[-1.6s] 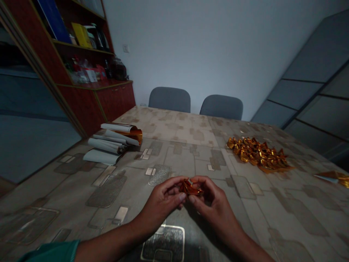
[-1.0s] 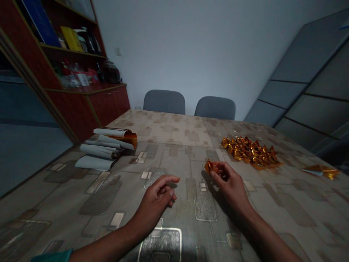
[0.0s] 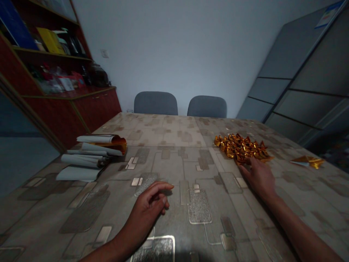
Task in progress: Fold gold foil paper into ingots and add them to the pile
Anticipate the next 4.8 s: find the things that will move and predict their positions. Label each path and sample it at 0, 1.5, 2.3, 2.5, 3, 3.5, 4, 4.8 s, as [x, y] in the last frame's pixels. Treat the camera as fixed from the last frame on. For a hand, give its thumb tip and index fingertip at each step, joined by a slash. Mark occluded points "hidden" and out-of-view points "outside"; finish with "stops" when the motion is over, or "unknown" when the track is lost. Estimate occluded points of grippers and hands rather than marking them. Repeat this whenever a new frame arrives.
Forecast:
gold foil sheet with white back: hidden hidden hidden hidden [109, 143] [103, 143] [102, 141] [174, 186]
left hand: [168, 195]/[173, 190] [168, 195]/[173, 191] [133, 160]/[146, 156] [114, 150]/[116, 153] [98, 144]/[100, 149] [98, 146]/[104, 146] [95, 138]/[99, 134] [160, 208]/[168, 211]
right hand: [241, 165]/[244, 163] [246, 169]/[247, 174] [171, 185]/[171, 191] [170, 191]/[169, 197] [173, 192]/[173, 197] [172, 192]/[173, 197] [172, 191]/[173, 195] [178, 178]/[179, 172]

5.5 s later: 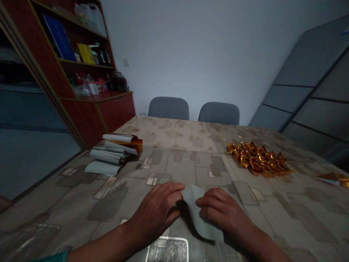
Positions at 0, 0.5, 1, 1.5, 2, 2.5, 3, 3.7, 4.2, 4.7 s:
gold foil sheet with white back: [197, 210] [196, 213] [195, 221] [197, 223] [195, 224] [194, 222] [194, 213] [195, 209] stops
left hand: [179, 206]/[183, 196] [182, 219]/[189, 217] [181, 220]/[193, 218] [182, 224]/[189, 219] [177, 220]/[178, 224] [175, 230]/[176, 231] [178, 214]/[179, 203] [175, 229]/[188, 208] [173, 242]/[190, 211] [176, 248]/[192, 214]
right hand: [202, 213]/[201, 218] [206, 220]/[208, 229] [207, 219]/[205, 225] [215, 211]/[203, 212] [225, 221]/[209, 223] [220, 245]/[209, 235] [207, 212]/[213, 224] [208, 205]/[214, 211] stops

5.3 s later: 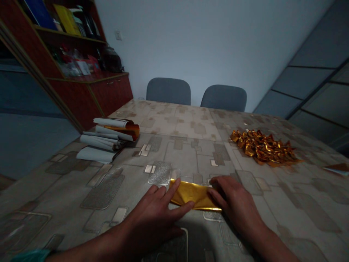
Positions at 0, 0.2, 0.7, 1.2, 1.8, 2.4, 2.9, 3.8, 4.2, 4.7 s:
gold foil sheet with white back: [194, 195] [189, 193] [195, 195] [193, 196] [194, 195] [192, 197] [193, 201] [186, 194] [191, 199] [188, 197]
left hand: [175, 231]/[192, 203] [176, 229]/[192, 203] [180, 234]/[193, 203] [160, 234]/[179, 205] [188, 246]/[198, 211] [167, 224]/[179, 213] [177, 216]/[184, 215] [177, 206]/[176, 208] [174, 203]/[174, 206] [174, 197]/[171, 200]
right hand: [212, 189]/[212, 188] [201, 206]/[194, 195] [198, 234]/[197, 209] [200, 235]/[198, 211] [198, 233]/[196, 212] [220, 227]/[211, 216] [210, 217]/[200, 214] [189, 203]/[188, 210] [189, 216]/[188, 219] [193, 203]/[196, 214]

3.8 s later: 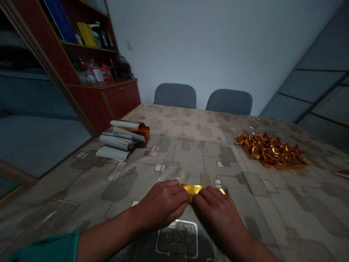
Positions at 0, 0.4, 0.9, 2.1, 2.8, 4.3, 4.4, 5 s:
gold foil sheet with white back: [194, 191] [199, 197] [196, 195] [198, 195] [202, 194] stops
left hand: [186, 202]/[185, 204] [183, 199]/[183, 203] [183, 195]/[180, 197] [180, 193]/[180, 195] [181, 185]/[180, 186] [185, 212]/[198, 208] [185, 212]/[197, 207] [182, 201]/[188, 196]
right hand: [197, 200]/[196, 207] [197, 213]/[197, 215] [200, 200]/[203, 211] [199, 195]/[203, 207] [202, 210]/[193, 200] [202, 218]/[197, 222] [202, 218]/[197, 222] [202, 218]/[198, 225]

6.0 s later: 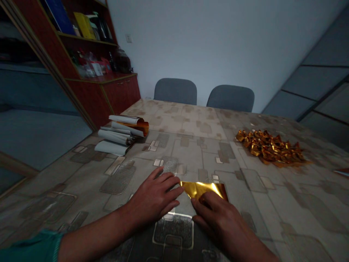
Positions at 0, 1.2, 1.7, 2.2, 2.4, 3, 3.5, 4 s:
gold foil sheet with white back: [201, 189] [193, 190] [194, 192] [203, 194] [201, 192] [197, 187] [196, 181] [196, 194]
left hand: [178, 199]/[184, 190] [184, 217]/[199, 208] [187, 219]/[201, 210] [185, 216]/[198, 207] [182, 213]/[193, 204] [194, 213]/[198, 196] [184, 198]/[189, 198] [186, 196]/[187, 201]
right hand: [196, 216]/[191, 208] [199, 199]/[192, 195] [204, 190]/[196, 183] [214, 188]/[216, 189] [211, 187]/[215, 189] [207, 186]/[193, 183] [200, 202]/[189, 193] [209, 193]/[195, 186]

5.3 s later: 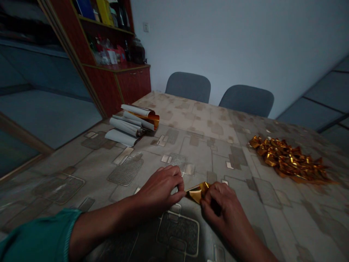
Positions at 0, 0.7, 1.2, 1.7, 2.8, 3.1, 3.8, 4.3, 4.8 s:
left hand: [182, 191]/[181, 194] [180, 189]/[180, 192] [182, 191]/[184, 191] [193, 200]/[198, 198] [188, 205]/[199, 206] [188, 204]/[198, 205] [185, 204]/[196, 205] [174, 197]/[187, 197] [171, 194]/[184, 195]
right hand: [206, 201]/[208, 208] [207, 200]/[208, 207] [206, 200]/[205, 202] [203, 201]/[203, 202] [212, 222]/[200, 211] [211, 221]/[202, 215] [205, 223]/[197, 205] [209, 222]/[199, 209] [211, 225]/[201, 214]

